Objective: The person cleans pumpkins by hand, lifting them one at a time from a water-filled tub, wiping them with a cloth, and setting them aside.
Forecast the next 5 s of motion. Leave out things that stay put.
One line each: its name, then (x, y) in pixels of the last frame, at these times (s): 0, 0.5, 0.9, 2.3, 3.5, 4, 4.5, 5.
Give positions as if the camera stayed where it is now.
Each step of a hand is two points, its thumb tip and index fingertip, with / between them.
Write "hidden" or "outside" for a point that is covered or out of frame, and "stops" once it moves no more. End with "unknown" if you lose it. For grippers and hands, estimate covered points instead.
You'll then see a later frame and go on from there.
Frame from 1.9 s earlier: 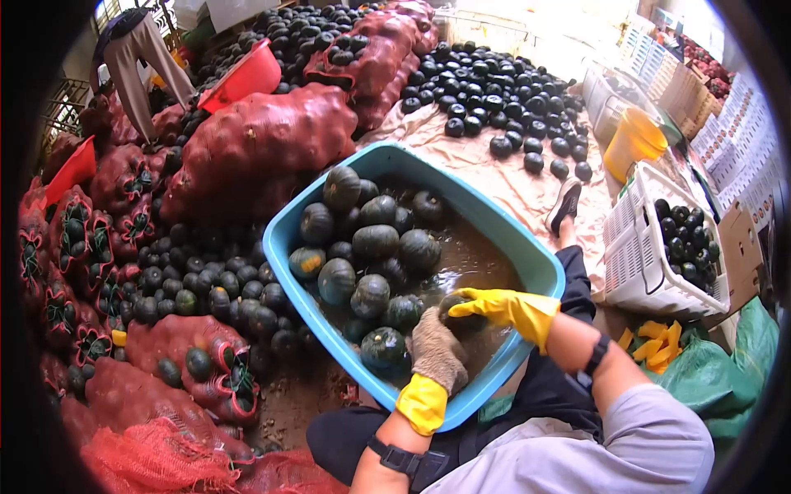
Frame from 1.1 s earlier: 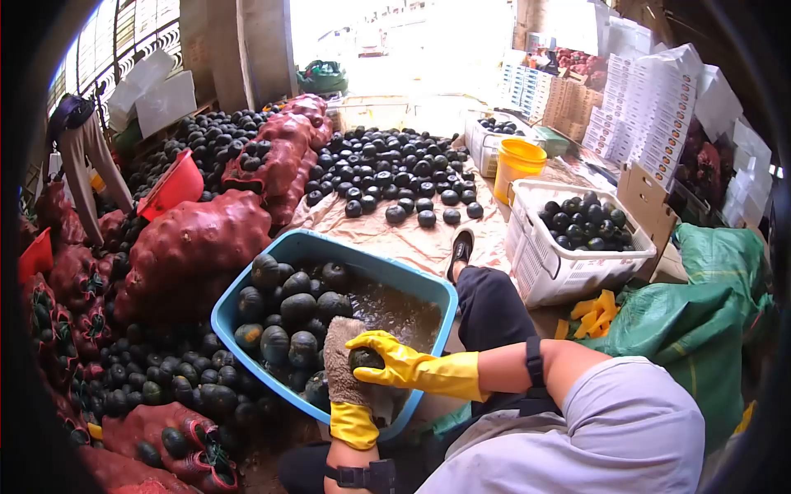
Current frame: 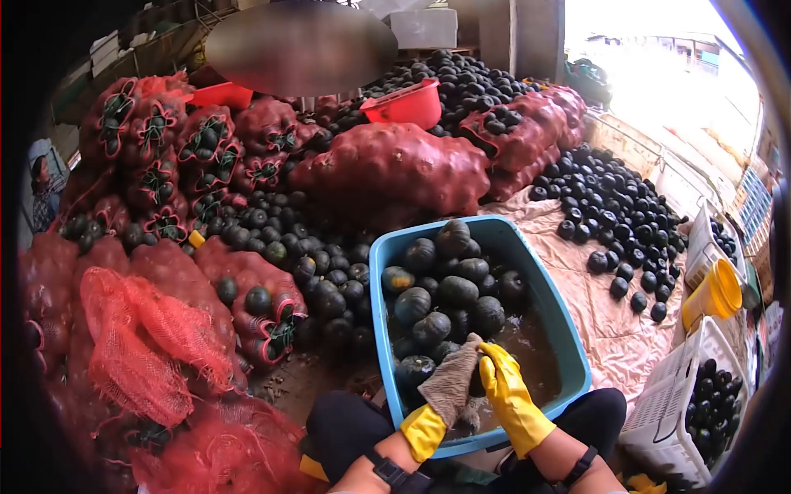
beige cloth: (451, 382) (447, 389) (435, 387) (447, 389) (443, 390) (458, 400) (450, 387) (449, 404)
small green pumpkin with yellow patch: (480, 375) (475, 366) (469, 371) (477, 370) (671, 359) hidden hidden hidden
left hand: (478, 371)/(483, 349) (486, 371)/(478, 347) (462, 361)/(462, 355) (472, 365)/(471, 347) (473, 376)/(471, 374) (485, 385)/(488, 382) (476, 386)/(481, 374) (473, 405)/(476, 400)
right hand: (478, 370)/(478, 350) (471, 372)/(485, 342) (461, 385)/(477, 351) (464, 380)/(491, 348) (687, 368)/(669, 347) (478, 347)/(498, 337) (504, 380)/(514, 357) (525, 406)/(518, 394)

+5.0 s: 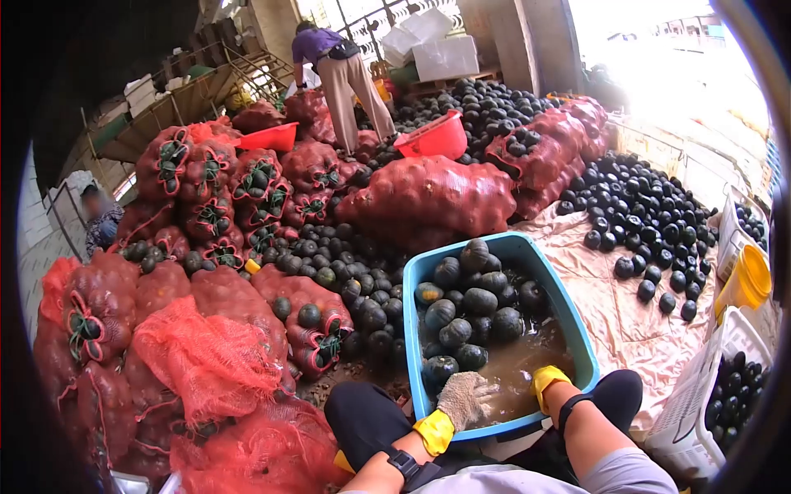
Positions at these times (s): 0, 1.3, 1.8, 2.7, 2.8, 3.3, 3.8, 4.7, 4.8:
beige cloth: (466, 398) (472, 387) (466, 386) (452, 378) (447, 381) (456, 381) (455, 379) (463, 373) (455, 378)
green pumpkin with orange spot: hidden (495, 352) (494, 357) (482, 375) (476, 375) (482, 360) (480, 364) (486, 362) (483, 371)
left hand: (487, 399)/(491, 395) (503, 374)/(510, 354) (496, 371)/(503, 352) (478, 370)/(475, 352) (471, 364)/(473, 352) (482, 361)/(480, 354) (480, 358)/(482, 350) (488, 349)/(488, 340) (480, 350)/(481, 346)
right hand: (542, 405)/(537, 395) (484, 359)/(511, 336) (486, 367)/(509, 340) (477, 378)/(482, 349) (480, 369)/(486, 351) (486, 361)/(493, 349) (477, 374)/(491, 347) (476, 373)/(495, 345) (484, 369)/(491, 349)

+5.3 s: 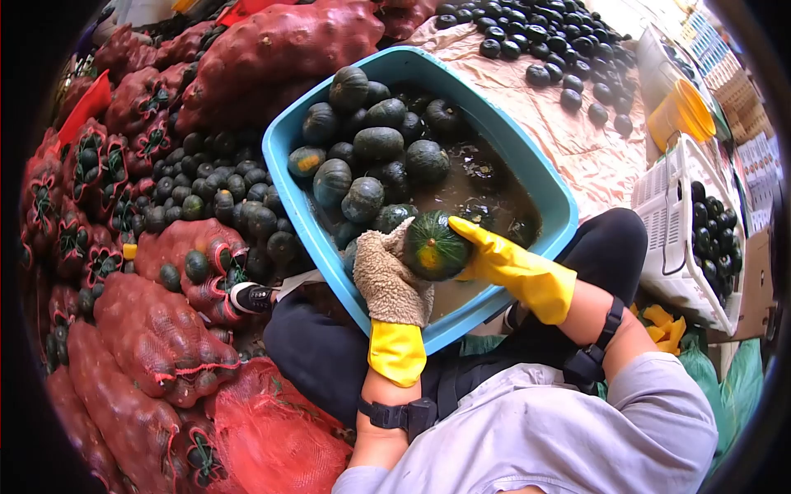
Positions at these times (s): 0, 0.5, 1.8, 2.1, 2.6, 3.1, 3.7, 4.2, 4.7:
beige cloth: (391, 279) (399, 269) (393, 274) (396, 270) (393, 276) (394, 276) (419, 267) (418, 282) (406, 275)
green pumpkin with orange spot: (435, 246) (468, 228) hidden hidden hidden hidden hidden hidden hidden
large dark green pumpkin: (425, 162) (425, 162) (431, 260) (431, 252) (424, 252) (424, 248) (448, 244) (480, 197) hidden
left hand: (378, 234)/(409, 218) (411, 234)/(429, 223) (434, 250)/(432, 223) (410, 226)/(416, 215) (393, 226)/(405, 222) (402, 232)/(403, 224) (448, 267)/(443, 224) (391, 228)/(417, 237) (425, 238)/(422, 229)
right hand: (460, 205)/(430, 217) (466, 236)/(464, 209) (428, 252)/(419, 224) (437, 260)/(419, 215) (431, 252)/(423, 222) (427, 256)/(421, 218) (430, 264)/(445, 229) (505, 199)/(496, 179) (614, 141)/(603, 125)

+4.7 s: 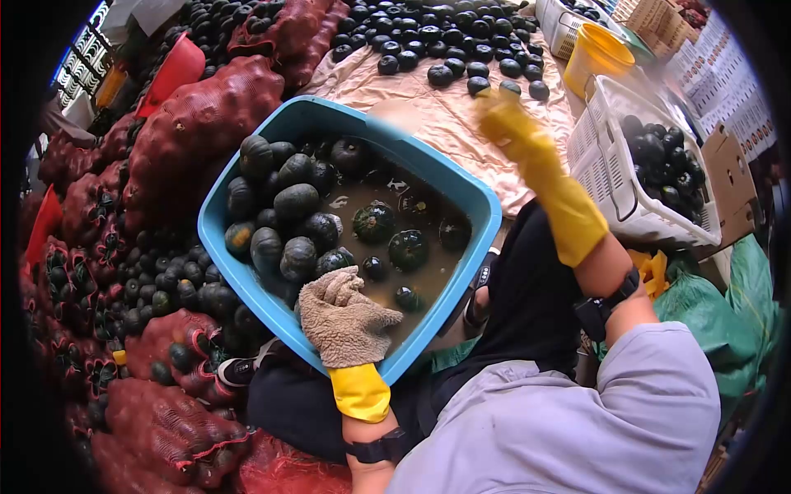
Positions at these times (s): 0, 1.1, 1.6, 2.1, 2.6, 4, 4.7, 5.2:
beige cloth: (344, 317) (380, 313) (358, 313) (352, 321) (333, 322) (331, 326) (345, 314) (347, 313)
glossy dark green pumpkin: hidden (363, 252) (353, 275) (352, 281) (354, 294) (551, 132) hidden hidden
round dark green pumpkin: hidden hidden hidden hidden hidden hidden (373, 264) (373, 305)
left hand: (348, 280)/(345, 271) (415, 265)/(411, 242) (337, 266)/(352, 251) (318, 274)/(331, 259) (360, 281)/(341, 276) (349, 290)/(333, 286) (326, 277)/(337, 267) (375, 289)/(340, 265)
right hand: (505, 117)/(492, 106) (347, 262)/(352, 231) (349, 275)/(339, 256) (352, 279)/(338, 236) (365, 312)/(334, 271) (585, 130)/(548, 116) (387, 276)/(364, 262) (363, 318)/(351, 283)

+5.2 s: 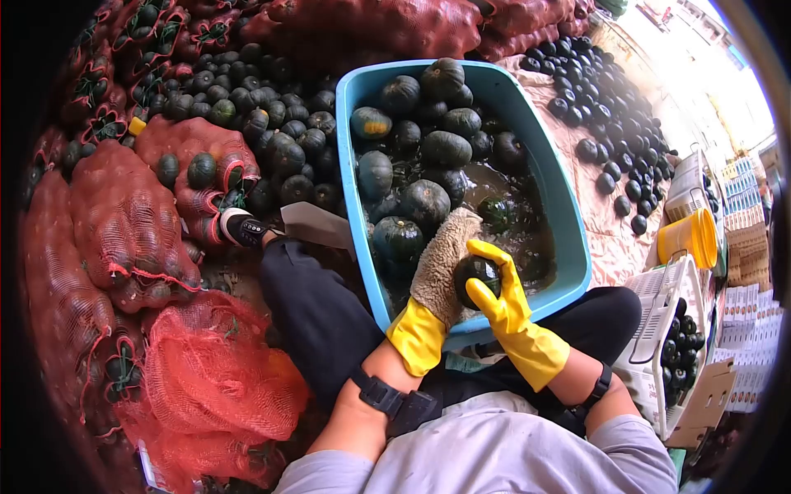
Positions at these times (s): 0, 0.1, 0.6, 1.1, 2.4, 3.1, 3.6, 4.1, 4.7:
beige cloth: (442, 268) (455, 282) (435, 280) (432, 272) (437, 268) (449, 280) (446, 273) (439, 255) (435, 262)
round dark green pumpkin: (477, 280) (502, 238) (472, 269) (468, 256) (494, 272) hidden hidden hidden hidden
large ribbed green pumpkin: (425, 203) (425, 203) (425, 203) (425, 203) (425, 203) (425, 203) (521, 222) (471, 274) (476, 271)
left hand: (481, 268)/(478, 227) (492, 266)/(484, 226) (469, 247)/(478, 243) (467, 245)/(459, 229) (467, 246)/(457, 243) (467, 253)/(480, 253) (481, 261)/(478, 251) (498, 255)/(481, 215) (481, 263)/(479, 233)
right hand: (466, 284)/(477, 249) (486, 235)/(504, 213) (479, 251)/(477, 228) (472, 254)/(473, 235) (528, 241)/(483, 242) (425, 213)/(441, 174) (500, 235)/(491, 211) (458, 279)/(474, 241) (481, 264)/(474, 231)

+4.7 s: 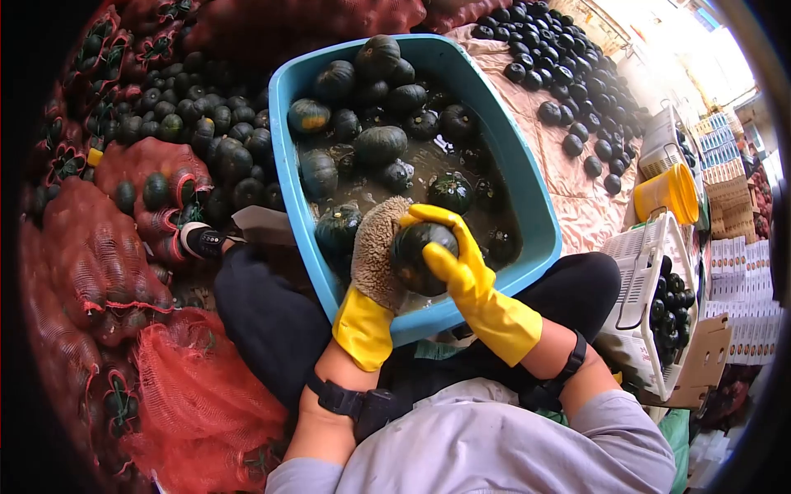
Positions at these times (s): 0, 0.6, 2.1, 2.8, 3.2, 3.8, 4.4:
large ribbed green pumpkin: (424, 257) (412, 233) (410, 231) (419, 254) (423, 234) (616, 202) hidden
left hand: (429, 247)/(423, 215) (372, 212)/(398, 205) (418, 225)/(406, 203) (388, 210)/(389, 215) (366, 202)/(382, 200) (361, 200)/(379, 206) (432, 271)/(419, 251)
right hand: (424, 251)/(416, 214) (441, 213)/(423, 193) (418, 237)/(416, 198) (414, 265)/(415, 218) (425, 260)/(423, 224) (637, 197)/(621, 186) (418, 194)/(449, 173)

